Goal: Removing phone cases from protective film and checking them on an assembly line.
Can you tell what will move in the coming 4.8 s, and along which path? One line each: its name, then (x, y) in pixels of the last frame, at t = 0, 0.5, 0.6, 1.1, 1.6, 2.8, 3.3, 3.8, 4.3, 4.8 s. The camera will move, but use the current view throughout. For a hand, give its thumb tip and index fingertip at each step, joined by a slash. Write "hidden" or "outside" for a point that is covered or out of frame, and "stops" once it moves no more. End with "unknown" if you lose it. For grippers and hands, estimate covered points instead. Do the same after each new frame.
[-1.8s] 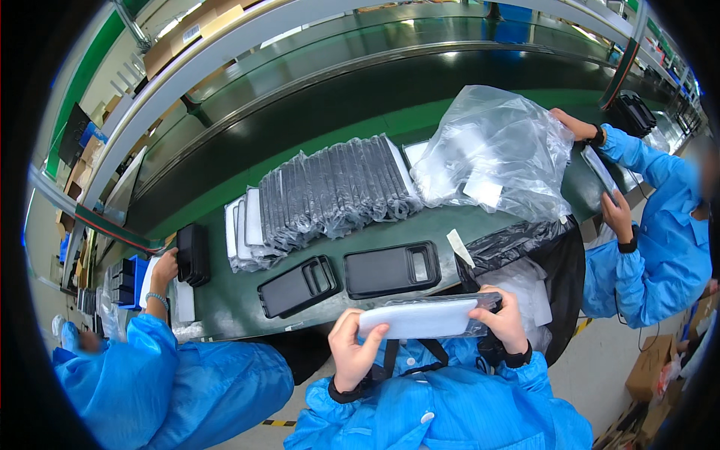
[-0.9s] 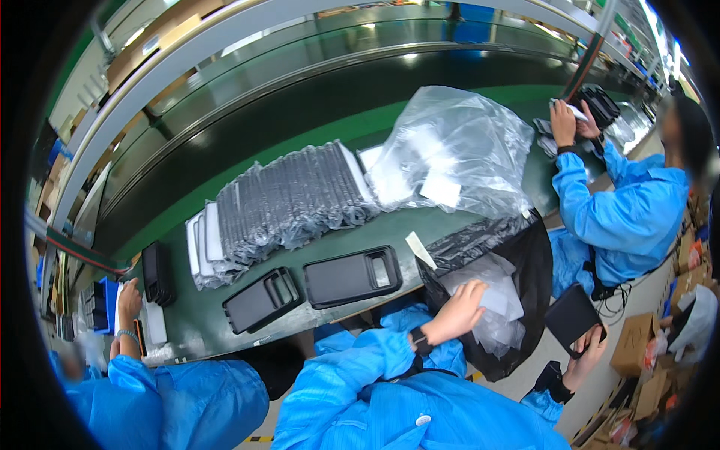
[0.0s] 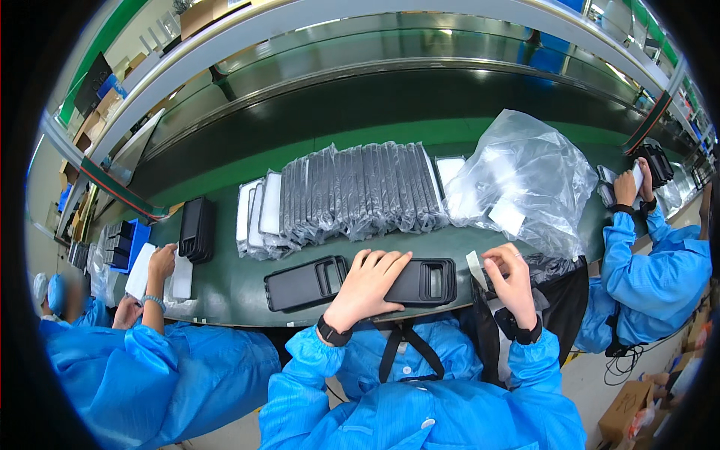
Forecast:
black phone case: (456, 186) (456, 193) (457, 192) (452, 140) (411, 329) (417, 320) (613, 394) (439, 312) (406, 282) (404, 280)
clear sleeve with white foam: (456, 186) (456, 195) (457, 195) (451, 143) (407, 329) (403, 328) (529, 326) (530, 322) hidden hidden
left hand: (398, 306)/(408, 254) (403, 315)/(401, 284) (396, 321)/(393, 294) (372, 320)/(367, 300) (365, 329)/(363, 320) (363, 335)/(358, 328) (521, 321)/(520, 297) (422, 337)/(445, 293) (389, 306)/(400, 259) (400, 309)/(406, 259)
right hand: (487, 261)/(487, 257) (443, 169)/(452, 158) (444, 177)/(457, 162) (440, 114)/(461, 91) (410, 348)/(420, 297) (447, 326)/(454, 302) (629, 411)/(626, 402) (471, 303)/(459, 304) (445, 174)/(456, 164) (445, 184)/(462, 169)

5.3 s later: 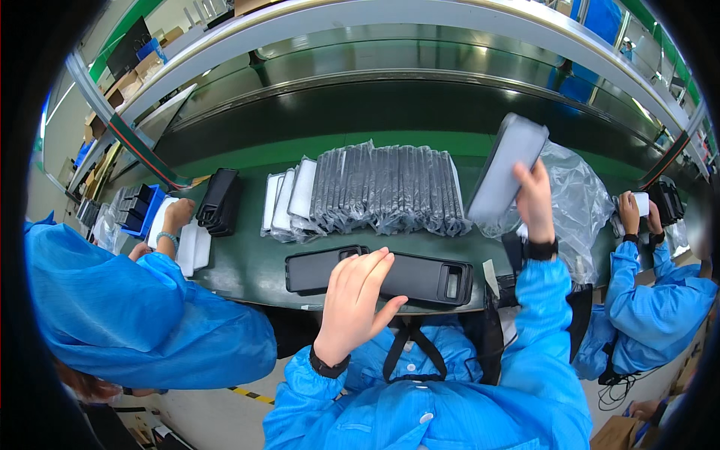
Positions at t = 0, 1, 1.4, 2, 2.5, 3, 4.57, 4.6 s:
black phone case: (506, 171) (432, 320) (435, 317) (542, 319) (590, 387) (448, 319) (425, 276) (425, 276)
clear sleeve with white foam: (506, 173) (445, 322) (423, 330) (382, 297) (533, 342) (531, 320) hidden hidden
left hand: (401, 299)/(389, 257) (374, 316)/(397, 308) (374, 322)/(375, 328) (323, 312)/(318, 288) (519, 346)/(531, 323) (428, 344)/(454, 297) (410, 306)/(420, 263) (410, 304)/(419, 263)
right hand: (515, 165)/(509, 153) (499, 325)/(477, 315) (460, 326)/(464, 317) (578, 321)/(565, 323) (605, 399)/(593, 401) (486, 312)/(470, 311) (467, 192)/(485, 191) (468, 189)/(484, 190)

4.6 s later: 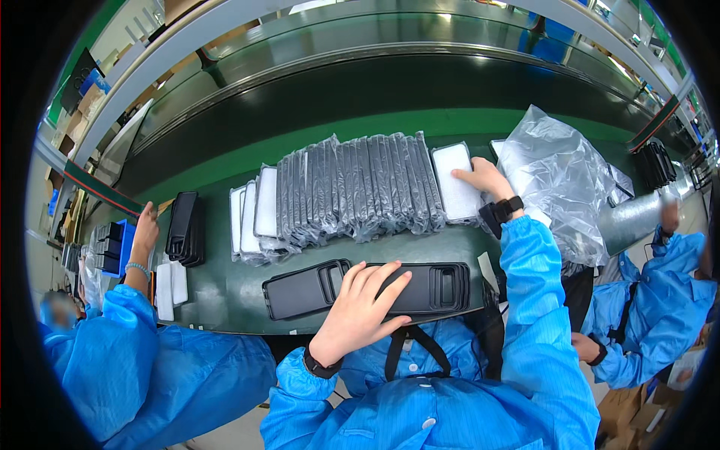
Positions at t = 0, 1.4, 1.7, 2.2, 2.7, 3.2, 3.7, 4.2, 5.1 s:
black phone case: (457, 181) (441, 317) (465, 333) (458, 362) (579, 359) (547, 350) (417, 288) (416, 286) (412, 283)
clear sleeve with white foam: (457, 182) (460, 332) (455, 355) (449, 382) (508, 363) (542, 315) hidden hidden hidden
black phone case: hidden (458, 185) (458, 185) (458, 185) (458, 185) (458, 185) (458, 185) (454, 181) (439, 258)
clear sleeve with white foam: hidden (458, 186) (458, 186) (458, 186) (458, 186) (458, 186) (458, 186) (455, 182) (441, 260)
left hand: (404, 320)/(408, 277) (378, 322)/(393, 321) (406, 344)/(400, 345) (393, 387)/(401, 370) (470, 368)/(470, 350) (508, 362)/(527, 331) (394, 314)/(420, 266) (405, 313)/(431, 265) (408, 272)/(387, 233)
right hand: (452, 173)/(468, 170) (494, 319)/(479, 305) (491, 331)/(492, 318) (491, 353)/(492, 350) (612, 372)/(598, 365) (585, 356)/(569, 349) (501, 236)/(504, 221) (449, 197)/(479, 178) (460, 270)/(461, 248)

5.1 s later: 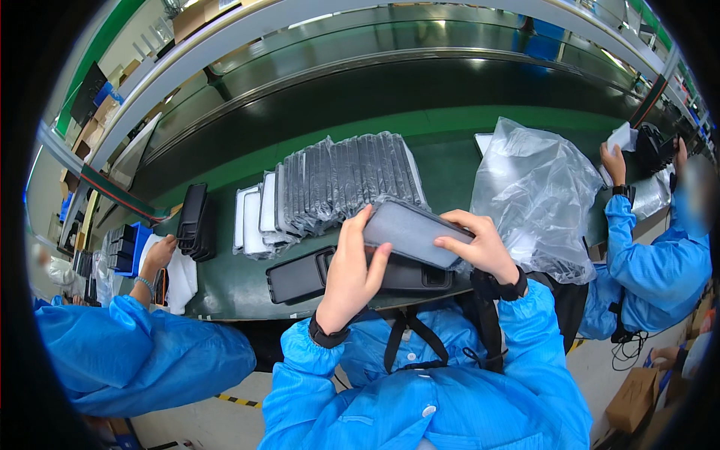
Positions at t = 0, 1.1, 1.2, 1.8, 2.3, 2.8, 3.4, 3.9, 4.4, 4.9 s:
black phone case: (417, 235) (464, 311) (465, 310) (550, 344) (568, 358) (444, 297) (405, 262) (399, 262) stops
clear sleeve with white foam: (417, 235) (445, 325) (445, 324) (459, 315) (534, 315) (544, 300) hidden hidden hidden hidden
sleeved black phone case with white foam: (486, 147) (486, 147) (486, 147) (486, 147) (486, 147) (486, 147) (486, 147) (497, 151) (474, 119) (456, 266)
left hand: (387, 245)/(367, 211) (406, 318)/(400, 321) (408, 317)/(403, 319) (405, 312)/(397, 305) (513, 320)/(524, 306) (414, 325)/(438, 277) (403, 295)/(399, 242) (411, 316)/(410, 280) (402, 319)/(398, 287) (411, 344)/(405, 287)
right hand: (438, 246)/(440, 227) (481, 320)/(486, 309) (481, 320)/(488, 310) (587, 343)/(576, 341) (600, 367)/(588, 371) (500, 288)/(486, 285) (467, 143)/(473, 137) (486, 163)/(498, 150) (485, 107)/(487, 115) (485, 269)/(469, 257)

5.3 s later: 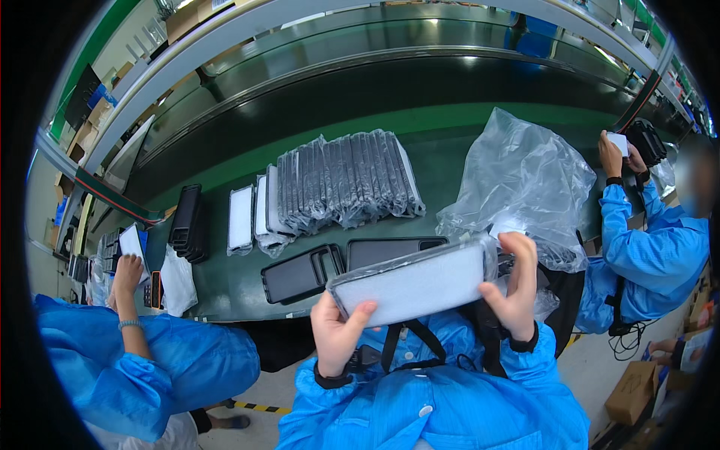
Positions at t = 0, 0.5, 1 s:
sleeved black phone case with white foam: (412, 283) (423, 306) (417, 302)
left hand: (369, 300)/(365, 287) (347, 291)/(381, 289) (360, 298)/(365, 302)
right hand: (475, 289)/(491, 252) (495, 297)/(463, 289) (453, 295)/(464, 288)

